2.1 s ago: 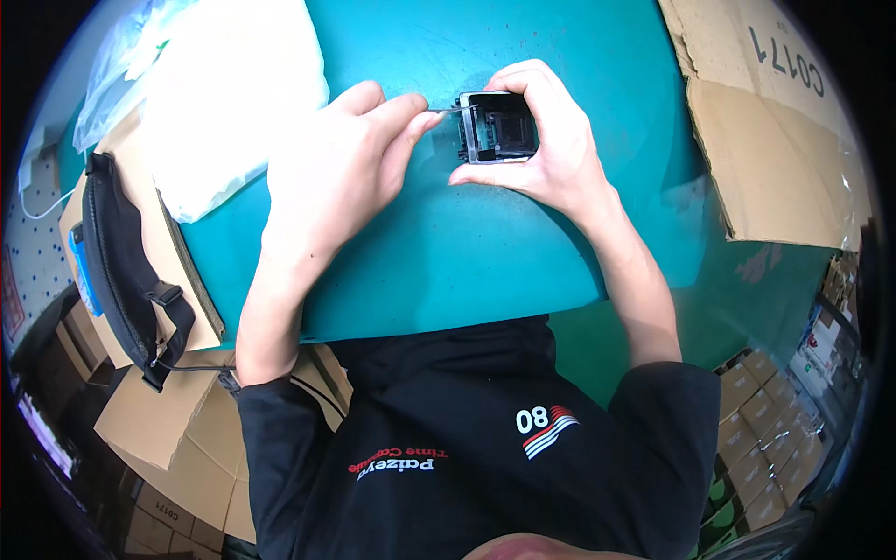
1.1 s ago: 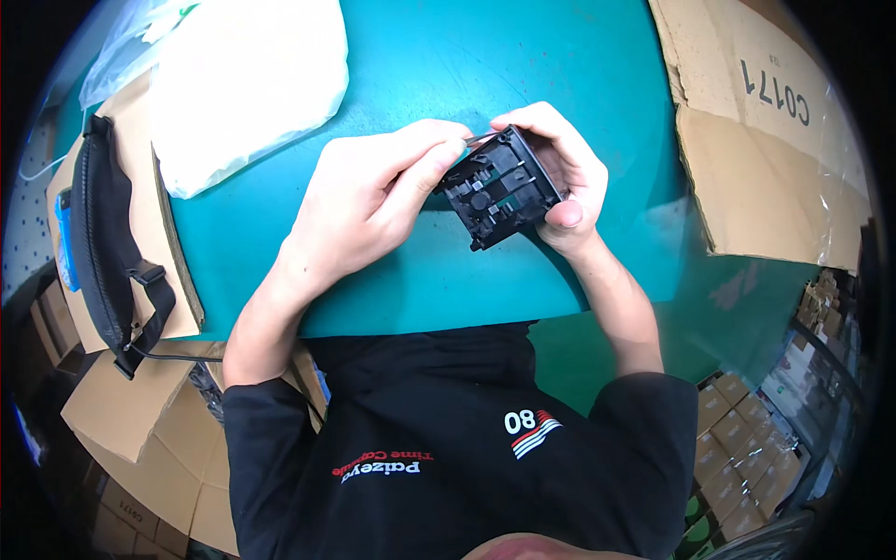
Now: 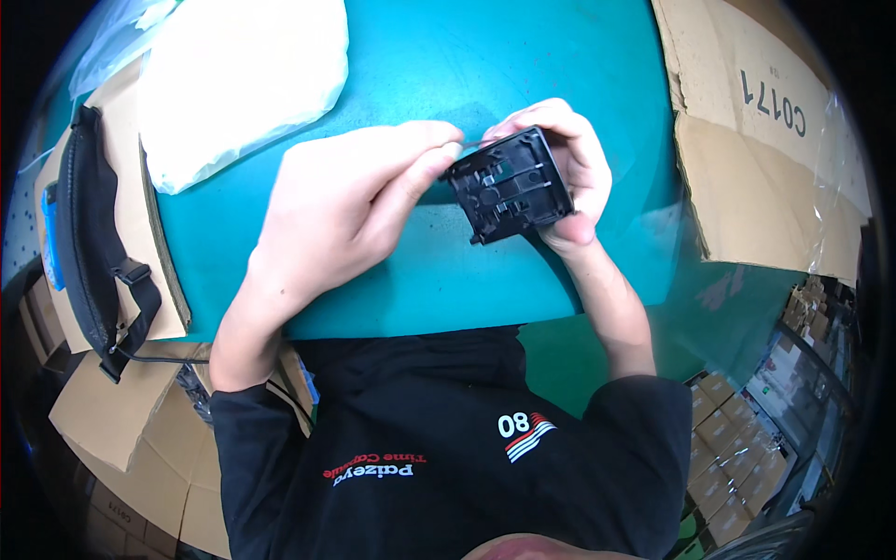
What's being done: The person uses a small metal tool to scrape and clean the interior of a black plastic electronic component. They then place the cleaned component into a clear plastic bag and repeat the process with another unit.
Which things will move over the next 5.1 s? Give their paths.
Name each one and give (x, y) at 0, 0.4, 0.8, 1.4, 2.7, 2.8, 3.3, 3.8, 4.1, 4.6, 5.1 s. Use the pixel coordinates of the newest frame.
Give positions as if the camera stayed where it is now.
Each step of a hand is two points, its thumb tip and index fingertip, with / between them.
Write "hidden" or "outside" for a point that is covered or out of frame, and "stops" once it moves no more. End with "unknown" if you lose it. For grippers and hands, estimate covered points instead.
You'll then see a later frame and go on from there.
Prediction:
black plastic housing: (510, 186) (510, 186) (504, 190) (505, 186) (518, 158) (515, 158) (512, 164) (531, 148) (514, 154) (514, 152) (500, 159)
red-handled metal scraping tool: (469, 146) (461, 183) (463, 188) (471, 192) (489, 180) (488, 180) (490, 186) (486, 170) (493, 173) (448, 164) (427, 219)
left hand: (434, 154)/(448, 139) (433, 198)/(426, 195) (436, 202)/(429, 200) (441, 210)/(434, 194) (456, 184)/(464, 147) (455, 186)/(460, 151) (460, 184)/(458, 155) (469, 177)/(463, 142) (460, 175)/(463, 138) (468, 192)/(448, 119) (472, 209)/(467, 122)
right hand: (575, 268)/(511, 117) (505, 295)/(543, 141) (497, 297)/(534, 148) (479, 279)/(513, 153) (587, 103)/(486, 104) (583, 101)/(484, 108) (575, 102)/(471, 107) (598, 98)/(501, 95) (579, 94)/(476, 105) (554, 138)/(501, 83) (472, 200)/(511, 92)

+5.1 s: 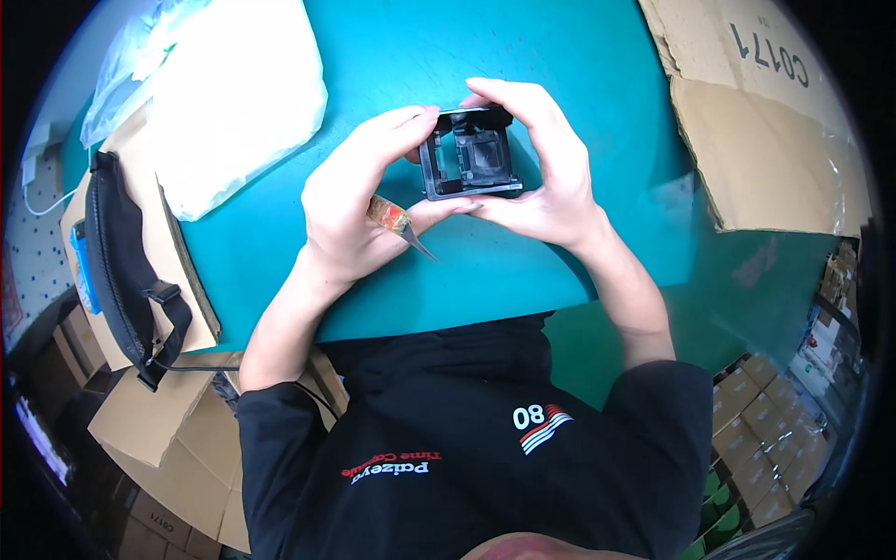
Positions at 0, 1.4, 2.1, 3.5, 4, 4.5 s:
black plastic housing: (470, 151) (434, 117) stops
red-handled metal scraping tool: (392, 218) (328, 182) stops
clear plastic bag: hidden hidden hidden (407, 135) (316, 117) (335, 120)
left hand: (459, 204)/(433, 121) (335, 138)/(335, 126) (250, 90)/(250, 75) (329, 120)/(338, 106) (235, 118)/(231, 144) (265, 111)/(253, 146)
right hand: (460, 195)/(467, 85) (377, 519)/(372, 518) (428, 490)/(368, 502) (475, 53)/(457, 73) (476, 78)/(501, 62) (420, 97)/(441, 62)

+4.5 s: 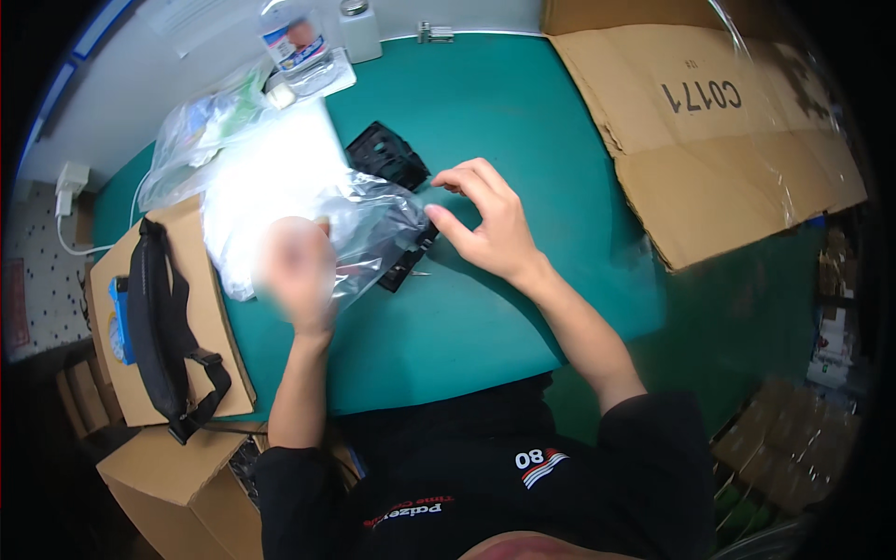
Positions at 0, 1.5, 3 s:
black plastic housing: (406, 252) (406, 252) (427, 241)
clear plastic bag: (368, 231) (409, 260) (445, 181)
left hand: (318, 220)/(307, 245) (370, 255)/(359, 236) (423, 274)/(403, 224)
right hand: (426, 214)/(439, 186) (445, 247)/(446, 247) (467, 194)/(449, 160)

